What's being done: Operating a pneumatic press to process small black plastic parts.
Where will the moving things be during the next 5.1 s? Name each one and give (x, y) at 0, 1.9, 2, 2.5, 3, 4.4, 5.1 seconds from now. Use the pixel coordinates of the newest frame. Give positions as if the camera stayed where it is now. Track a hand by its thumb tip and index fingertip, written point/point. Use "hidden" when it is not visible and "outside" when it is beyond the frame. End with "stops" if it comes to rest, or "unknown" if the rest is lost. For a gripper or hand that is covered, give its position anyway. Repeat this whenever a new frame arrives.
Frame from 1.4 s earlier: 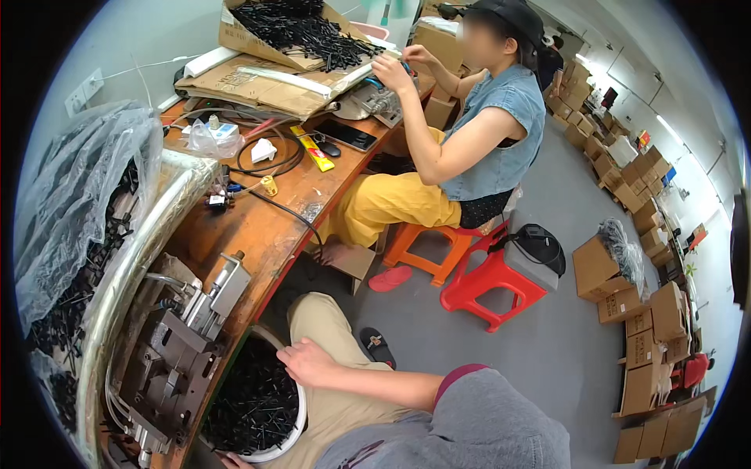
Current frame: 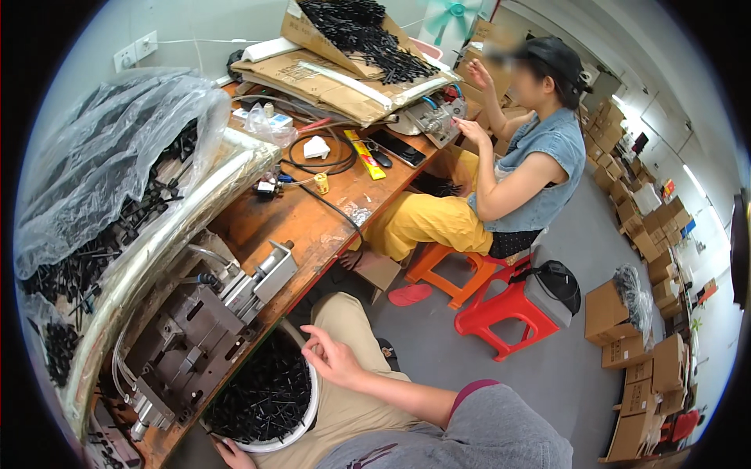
bunch of black plastic stems: hidden hidden hidden hidden (152, 193) (134, 158) (230, 371)
left hand: (226, 439)/(214, 436) (234, 438)/(223, 435) (232, 438)/(217, 434) (236, 437)/(215, 431) (238, 437)/(216, 431) (233, 447)/(211, 446) (256, 427)/(221, 402)
right hand: (307, 351)/(307, 328) (290, 351)/(284, 341) (263, 334)/(255, 326) (143, 218)/(142, 199) (161, 207)/(157, 188) (123, 174)/(131, 174) (225, 368)/(225, 372)

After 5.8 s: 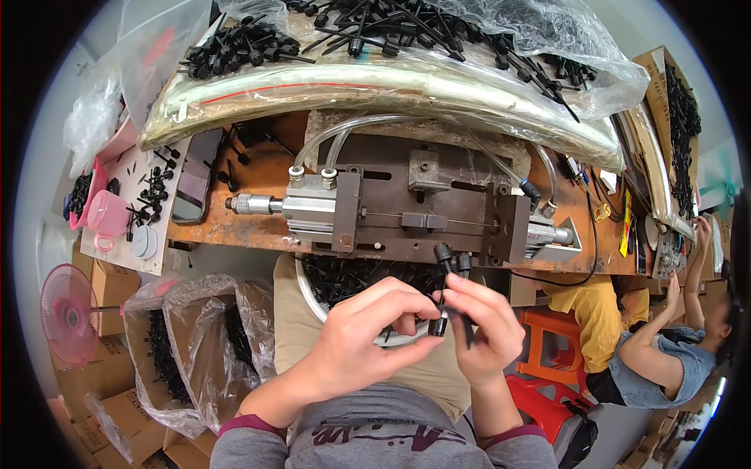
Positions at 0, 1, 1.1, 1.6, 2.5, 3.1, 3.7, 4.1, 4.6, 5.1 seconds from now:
bunch of black plastic stems: (458, 279) (510, 287) (509, 286) (499, 300) (490, 298) (480, 306) (499, 304) (494, 311) (497, 322) (487, 320)
black plastic stem with cap: (439, 321) (425, 216) (425, 214) (426, 209) hidden hidden hidden hidden hidden hidden
black plastic stem with cap: hidden hidden hidden hidden hidden hidden (394, 333) (394, 363) (399, 407) (390, 413)
left hand: (433, 338)/(433, 309) (413, 282)/(420, 263) (413, 281)/(419, 263) (416, 280)/(419, 264) (443, 352)/(459, 333) (425, 370)/(430, 345) (424, 346)/(432, 319) (427, 358)/(440, 336) (447, 377)/(458, 360) (431, 380)/(443, 363)
right hand: (444, 305)/(451, 288) (540, 282)/(537, 272) (533, 286)/(533, 274) (509, 296)/(510, 280) (494, 295)/(480, 282) (476, 293)/(462, 287) (501, 295)/(485, 292) (499, 297)/(481, 297) (507, 302)/(483, 295) (493, 308)/(475, 308)

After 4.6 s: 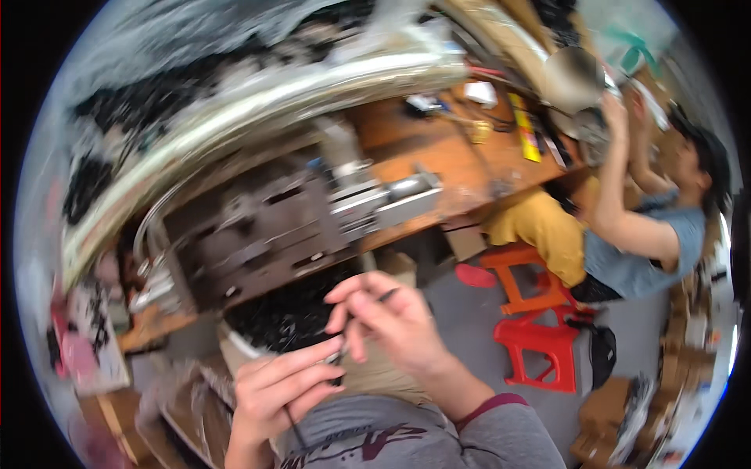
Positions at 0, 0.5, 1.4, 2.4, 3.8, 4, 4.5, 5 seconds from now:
bunch of black plastic stems: (358, 317) (339, 322) (342, 320) (324, 330) (326, 324) (341, 304) (341, 304) (345, 313)
black plastic stem with cap: hidden hidden hidden hidden (316, 361) (303, 348) (250, 242) (248, 241)
black plastic stem with cap: (295, 430) (300, 436) (319, 426) (304, 434) (306, 430) (303, 414) (303, 326) (294, 325)
left hand: (339, 388)/(335, 370) (326, 395)/(320, 377) (323, 383)/(321, 367) (315, 394)/(307, 377) (313, 388)/(309, 373) (301, 366)/(291, 349) (275, 308)/(265, 295) (275, 306)/(263, 292)
right hand: (356, 294)/(331, 297) (336, 309)/(322, 315) (347, 305)/(336, 310) (325, 318)/(315, 323) (318, 308)/(320, 313) (331, 292)/(320, 285) (344, 307)/(331, 280) (333, 315)/(333, 308)

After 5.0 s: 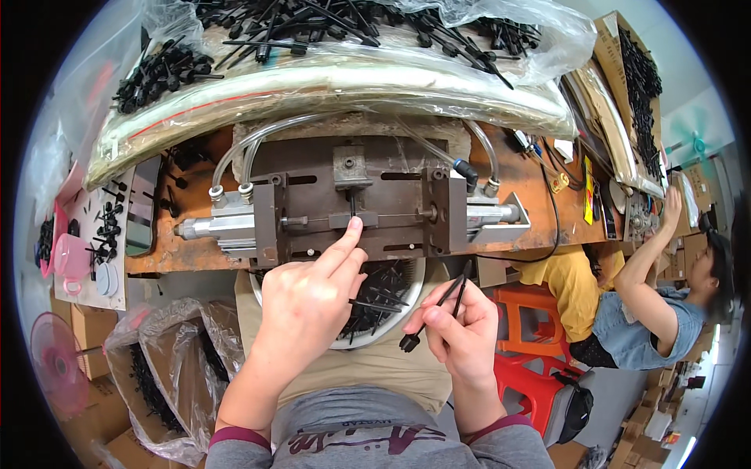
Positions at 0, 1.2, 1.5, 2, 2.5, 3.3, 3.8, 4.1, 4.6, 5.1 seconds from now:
bunch of black plastic stems: (439, 310) (422, 310) (427, 304) hidden hidden hidden hidden hidden hidden hidden
black plastic stem with cap: hidden (381, 370) (396, 363) (351, 215) (351, 207) hidden hidden hidden hidden hidden
black plastic stem with cap: hidden hidden hidden (436, 307) (439, 302) (385, 279) (356, 206) (355, 204) hidden hidden
black plastic stem with cap: (373, 306) (335, 394) (325, 418) (358, 327) (375, 309) (365, 375) (392, 304) (384, 302) (403, 314) (401, 329)
left hand: (356, 280)/(353, 263) (367, 398)/(351, 369) (382, 384)/(386, 367) (343, 290)/(344, 271) (356, 280)/(353, 263) (369, 331)/(369, 304) (359, 279)/(356, 263) (361, 283)/(358, 259) (379, 366)/(387, 346) (376, 383)/(384, 364)
right hand: (427, 308)/(428, 301) (423, 319)/(397, 316) (416, 307)/(417, 311) (454, 285)/(413, 294) (445, 295)/(432, 282) (414, 293)/(403, 282) (415, 303)/(407, 292) (394, 311)/(400, 279) (426, 285)/(410, 290) (425, 288)/(404, 299)

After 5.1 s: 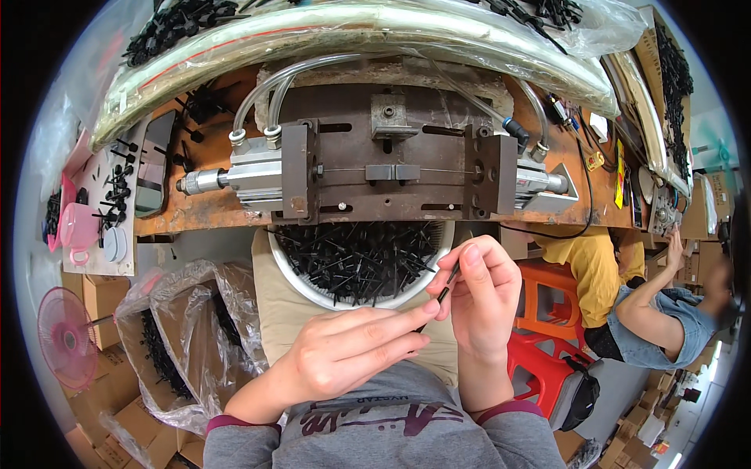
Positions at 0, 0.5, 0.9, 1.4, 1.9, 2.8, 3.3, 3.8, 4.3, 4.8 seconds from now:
black plastic stem with cap: (441, 295) (436, 293) (429, 297) (425, 290) (394, 181) (394, 159) hidden hidden hidden hidden
handful of black plastic stems: hidden hidden hidden hidden hidden hidden (517, 21) (504, 9) (544, 16) outside
left hand: (407, 354)/(420, 333) (403, 351)/(414, 330) (400, 353)/(412, 330) (397, 347)/(408, 324) (383, 271)/(387, 245) (392, 243)/(392, 224) (395, 331)/(398, 301) (400, 333)/(410, 313) (388, 330)/(396, 315) (380, 330)/(390, 318)
right hand: (471, 251)/(446, 262) (463, 255)/(442, 267) (453, 264)/(433, 273) (432, 273)/(423, 275) (430, 278)/(423, 269) (549, 99)/(561, 85) (497, 24)/(513, 9) (494, 23)/outside (538, 23)/(530, 6) (490, 9)/outside

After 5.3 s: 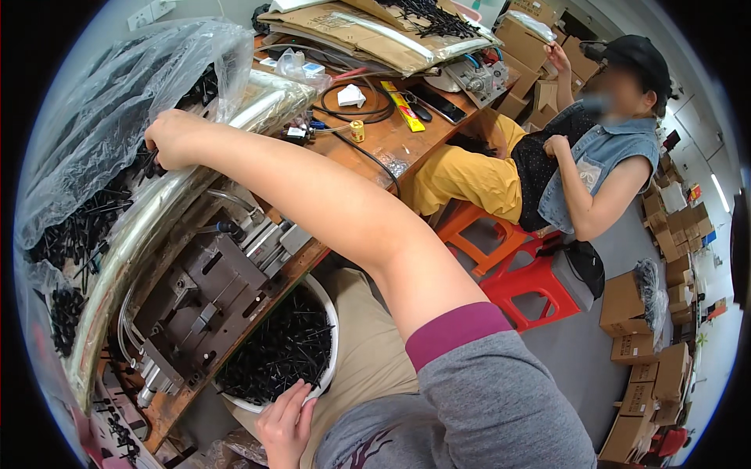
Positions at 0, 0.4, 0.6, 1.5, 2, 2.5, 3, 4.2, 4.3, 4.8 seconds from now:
left hand: (314, 401)/(308, 390) (315, 400)/(310, 390) (317, 400)/(312, 390) (303, 414)/(301, 405) (306, 411)/(299, 404) (307, 411)/(304, 410) (376, 423)/(370, 407) outside outside outside
right hand: (157, 166)/(154, 151) (164, 174)/(157, 147) (161, 179)/(158, 156) (520, 195)/(541, 198) (532, 190)/(549, 201) (530, 197)/(545, 215) (412, 332)/(409, 327) (434, 425)/(419, 397) (445, 436)/(416, 398) (447, 439)/(421, 399)

